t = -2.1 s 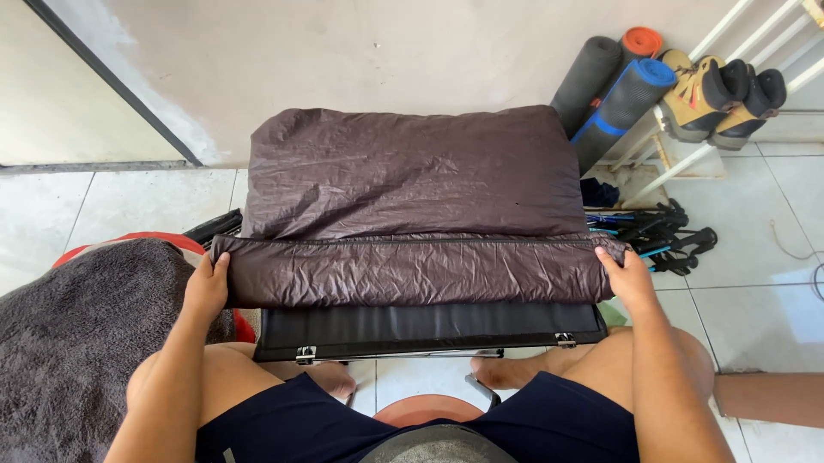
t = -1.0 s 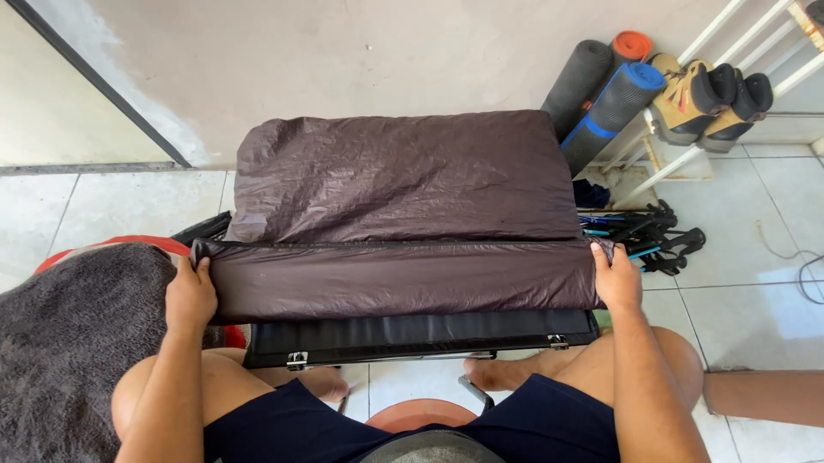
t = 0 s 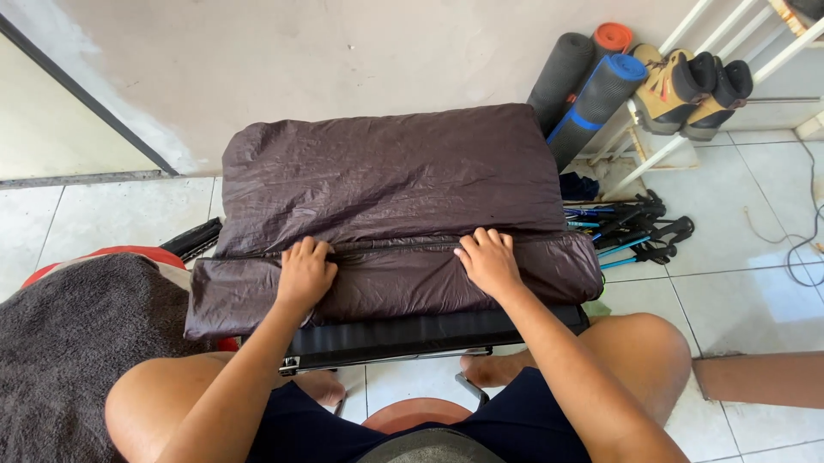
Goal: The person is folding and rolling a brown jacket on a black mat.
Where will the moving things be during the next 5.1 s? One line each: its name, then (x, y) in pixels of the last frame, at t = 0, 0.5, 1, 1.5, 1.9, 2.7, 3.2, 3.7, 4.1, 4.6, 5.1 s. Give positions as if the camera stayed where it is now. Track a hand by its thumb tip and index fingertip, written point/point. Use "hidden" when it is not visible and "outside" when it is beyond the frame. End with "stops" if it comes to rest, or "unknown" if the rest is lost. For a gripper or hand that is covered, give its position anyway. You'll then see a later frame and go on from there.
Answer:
left hand: (330, 266)/(327, 251) (339, 254)/(344, 239) (386, 281)/(384, 250) (256, 262)/(219, 266) (231, 268)/(213, 306) (238, 286)/(216, 271) (261, 298)/(239, 292) (196, 267)/(224, 274) (228, 285)/(235, 290) (207, 288)/(210, 290) (209, 290)/(208, 285)
right hand: (458, 254)/(462, 241) (456, 241)/(461, 236) (404, 276)/(407, 247) (555, 244)/(576, 232) (561, 241)/(588, 273) (573, 253)/(593, 260) (566, 254)/(589, 263) (564, 253)/(586, 257) (566, 253)/(586, 255) (596, 241)/(611, 243) (575, 248)/(591, 256)

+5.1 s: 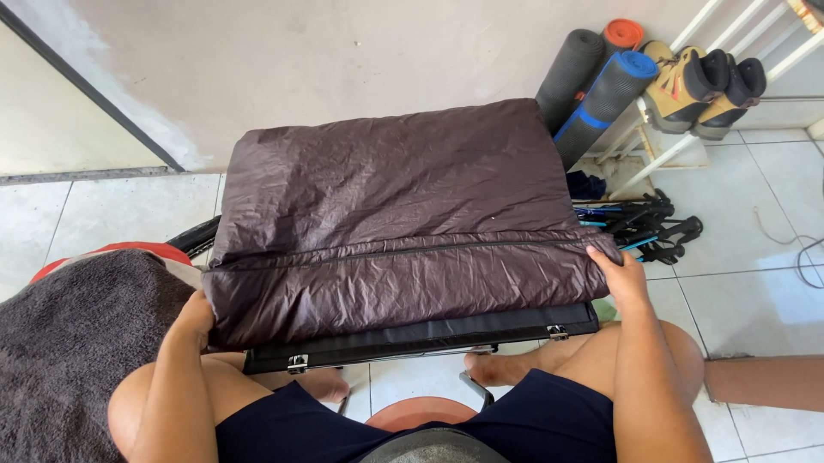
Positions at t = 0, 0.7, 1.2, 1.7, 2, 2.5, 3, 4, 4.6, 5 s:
brown padded jacket: (399, 223) (408, 246) (402, 244) (408, 238) (409, 242) (403, 241) (395, 240) (405, 233) (399, 237) (396, 231)
left hand: (215, 287)/(215, 282) (233, 258)/(243, 233) (297, 227)/(286, 207) (322, 189)/(313, 162) (282, 181)/(265, 166) (299, 187)/(300, 163) (212, 168)/(218, 174) (294, 174)/(275, 153) (243, 269)/(209, 256) (221, 279)/(205, 292)
right hand: (583, 248)/(599, 256) (505, 249)/(511, 223) (493, 222)/(513, 207) (450, 174)/(459, 153) (516, 174)/(535, 161) (521, 151)/(549, 115) (519, 166)/(516, 132) (496, 180)/(511, 160) (578, 245)/(606, 244) (583, 246)/(601, 254)

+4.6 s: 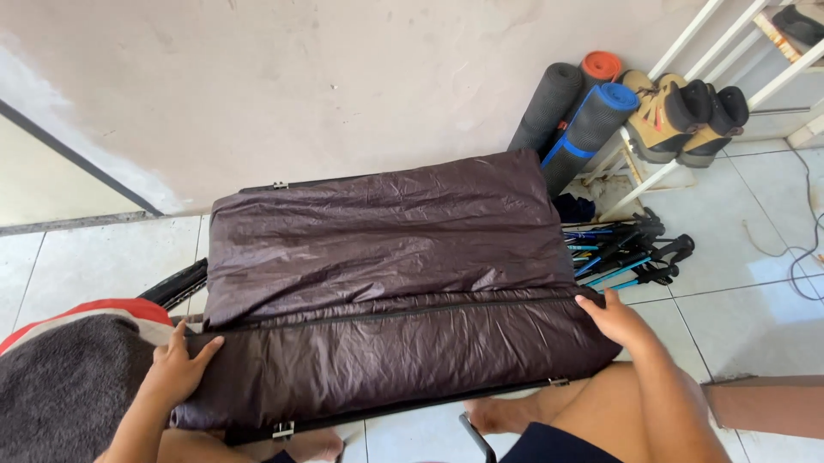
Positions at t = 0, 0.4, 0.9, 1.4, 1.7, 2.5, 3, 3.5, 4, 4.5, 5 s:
left hand: (222, 338)/(187, 323) (199, 351)/(182, 364) (196, 344)/(183, 347) (200, 362)/(176, 375) (225, 373)/(225, 344) (304, 326)/(301, 323) (355, 354)/(348, 343) (392, 338)/(386, 326) (379, 352)/(357, 344) (282, 350)/(251, 352) (383, 378)/(373, 337)
right hand: (577, 293)/(606, 288) (583, 292)/(602, 297) (610, 285)/(618, 292) (603, 289)/(613, 298) (580, 304)/(581, 278) (500, 306)/(509, 302) (463, 337)/(475, 330) (432, 327)/(450, 334) (479, 316)/(495, 320) (539, 295)/(556, 302) (412, 375)/(409, 336)

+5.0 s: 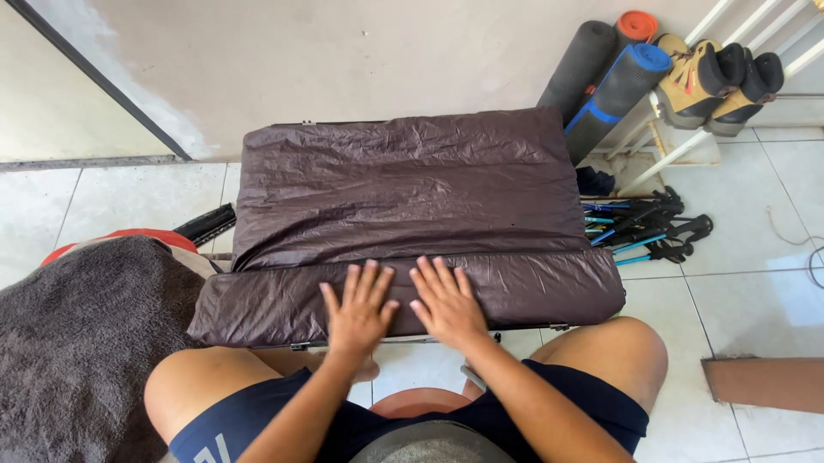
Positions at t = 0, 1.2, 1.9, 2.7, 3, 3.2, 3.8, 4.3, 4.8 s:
left hand: (389, 304)/(382, 266) (237, 279)/(222, 303) (237, 292)/(235, 294) (300, 262)/(286, 225) (377, 247)/(375, 216) (329, 230)/(313, 204) (346, 179)/(341, 146) (290, 161)/(282, 138) (269, 157)/(277, 150)
right hand: (416, 302)/(416, 268) (596, 253)/(602, 271) (595, 264)/(603, 288) (509, 246)/(521, 221) (388, 233)/(386, 206) (447, 201)/(458, 175) (426, 171)/(425, 137) (499, 153)/(507, 132) (536, 145)/(522, 129)

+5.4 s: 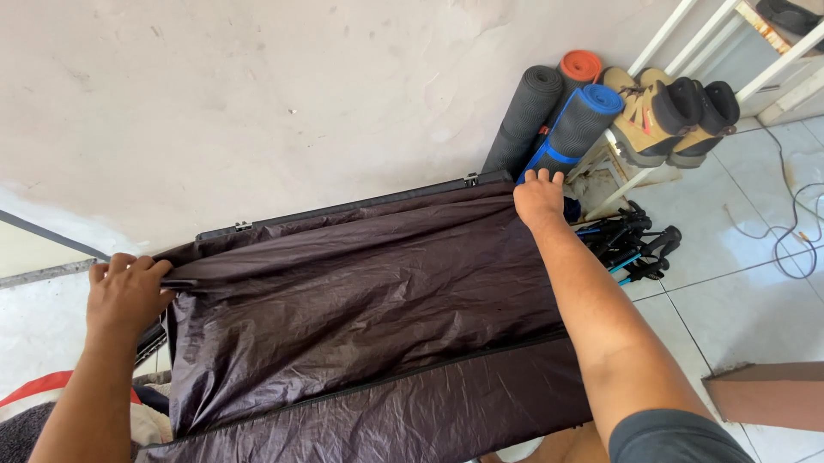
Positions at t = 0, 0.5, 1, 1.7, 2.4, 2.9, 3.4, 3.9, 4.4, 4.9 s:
brown padded jacket: (373, 341) (371, 337) (374, 345) (380, 369) (385, 385) (396, 396) (394, 381) (397, 388) stops
left hand: (173, 296)/(167, 268) (181, 294)/(167, 274) (135, 304)/(110, 296) (103, 345)/(74, 322) outside/(129, 418) (168, 451)/(156, 416) (212, 379)/(214, 380) (169, 433)/(175, 426) (158, 435)/(167, 432) (159, 445)/(166, 436)
right hand: (533, 208)/(528, 210) (519, 208)/(508, 185) (543, 220)/(543, 199) (595, 227)/(583, 218) (597, 327)/(582, 288) (572, 345)/(565, 313) (570, 307)/(558, 293) (577, 333)/(568, 313) (586, 320)/(571, 310) (587, 344)/(579, 330)

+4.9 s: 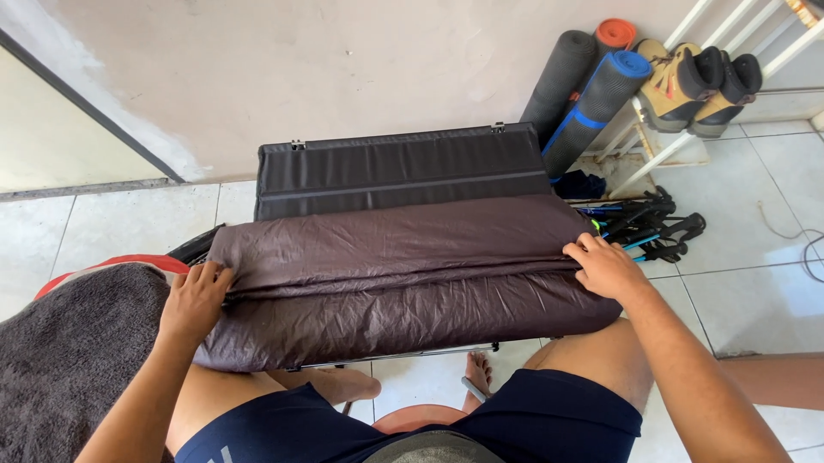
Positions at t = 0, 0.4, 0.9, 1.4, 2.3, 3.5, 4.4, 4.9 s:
left hand: (221, 288)/(226, 283) (216, 297)/(228, 285) (279, 291)/(280, 272) (359, 285)/(375, 270) (383, 243)/(378, 219) (273, 262)/(255, 237) (288, 253)/(261, 233) (241, 268)/(226, 290)
right hand: (578, 270)/(572, 260) (582, 253)/(568, 245) (527, 272)/(524, 245) (459, 284)/(454, 274) (392, 246)/(397, 221) (505, 235)/(520, 213) (555, 230)/(578, 238) (569, 249)/(580, 272)

